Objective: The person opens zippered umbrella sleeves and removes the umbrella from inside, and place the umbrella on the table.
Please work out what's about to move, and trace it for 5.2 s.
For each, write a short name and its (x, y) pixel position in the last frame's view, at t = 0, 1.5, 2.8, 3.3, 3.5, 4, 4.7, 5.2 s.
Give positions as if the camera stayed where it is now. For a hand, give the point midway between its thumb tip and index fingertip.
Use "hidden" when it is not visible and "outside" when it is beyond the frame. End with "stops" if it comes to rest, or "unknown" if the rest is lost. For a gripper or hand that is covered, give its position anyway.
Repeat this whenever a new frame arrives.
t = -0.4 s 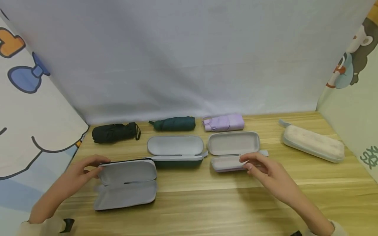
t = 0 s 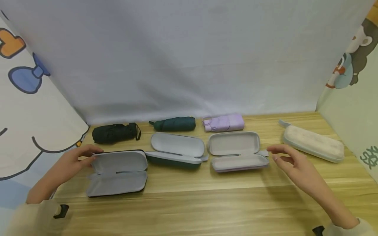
black umbrella case with gray lining: (118, 173) (114, 153) (112, 160) stops
cream zippered umbrella case: (313, 144) (311, 142) (292, 155) (269, 173) (261, 181) (241, 194) (230, 200) (229, 198)
left hand: (103, 152) (99, 140) (108, 145) (156, 168) (173, 178) (201, 183) (197, 188) (192, 194)
right hand: (263, 150) (297, 139) (282, 154) (262, 172) (254, 179) (234, 191) (220, 196) (219, 195)

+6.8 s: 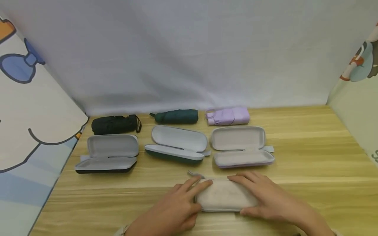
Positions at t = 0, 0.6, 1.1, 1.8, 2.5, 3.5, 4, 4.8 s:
cream zippered umbrella case: (226, 195) (226, 197) (222, 196) (221, 194) (221, 194) (221, 194) (218, 193) (218, 191)
left hand: (195, 210) (193, 216) (202, 216) (214, 211) (213, 211) (218, 211) (217, 208) (225, 203)

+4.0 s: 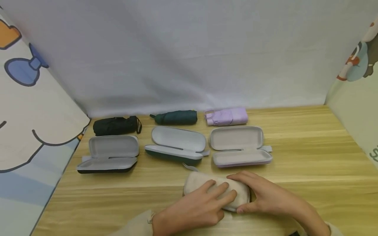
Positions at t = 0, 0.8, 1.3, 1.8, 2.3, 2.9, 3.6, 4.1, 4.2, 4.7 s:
cream zippered umbrella case: (217, 191) (216, 190) (216, 190) (214, 193) (214, 196) (213, 197) (207, 197) (203, 201) stops
left hand: (215, 207) (223, 201) (208, 202) (201, 201) (197, 204) (193, 206) (192, 221) (191, 234) (190, 234) (181, 230)
right hand: (226, 188) (223, 188) (221, 188) (218, 186) (210, 186) (207, 187) (203, 187) (199, 191) (199, 191) (202, 196)

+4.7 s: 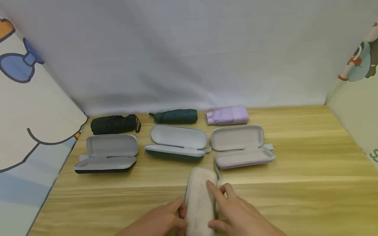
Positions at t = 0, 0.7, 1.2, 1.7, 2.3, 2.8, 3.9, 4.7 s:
cream zippered umbrella case: (201, 202) (198, 210) (204, 209) (210, 205) (212, 200) stops
left hand: (182, 231) (170, 217) (167, 205) (171, 198) (173, 202) (174, 203) (181, 206) (179, 200)
right hand: (203, 197) (191, 207) (197, 204) (204, 200) (206, 195) (207, 193) (207, 192) (210, 196)

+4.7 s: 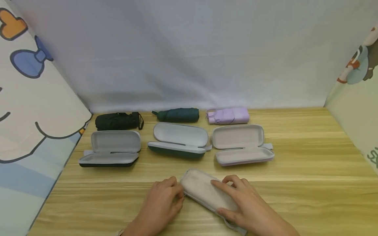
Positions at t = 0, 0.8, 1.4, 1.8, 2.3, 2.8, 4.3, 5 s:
cream zippered umbrella case: (211, 194) (211, 194) (211, 195) (211, 195) (211, 194) (211, 193) (213, 199) (212, 205)
left hand: (180, 195) (192, 203) (204, 210) (205, 210) (209, 212) (208, 204) (196, 177) (210, 187)
right hand: (210, 191) (209, 190) (209, 190) (209, 190) (208, 189) (212, 187) (228, 193) (231, 214)

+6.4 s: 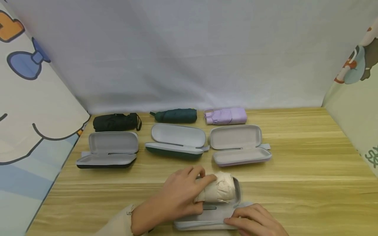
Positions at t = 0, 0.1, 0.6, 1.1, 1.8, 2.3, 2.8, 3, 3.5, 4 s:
cream zippered umbrella case: (209, 206) (209, 207) (205, 202) (202, 202) (197, 203) (192, 205) (183, 205) (179, 201) (171, 191) (168, 176)
cream folded umbrella: (208, 189) (203, 188) (174, 188) (140, 190) (113, 196) (98, 192) (91, 191) (90, 191) stops
left hand: (205, 185) (201, 185) (173, 182) (143, 186) (117, 192) (103, 190) (96, 186) (95, 185) (98, 185) (119, 185)
right hand: (226, 217) (226, 217) (223, 216) (220, 215) (214, 215) (209, 216) (199, 214) (193, 210) (186, 203) (180, 190)

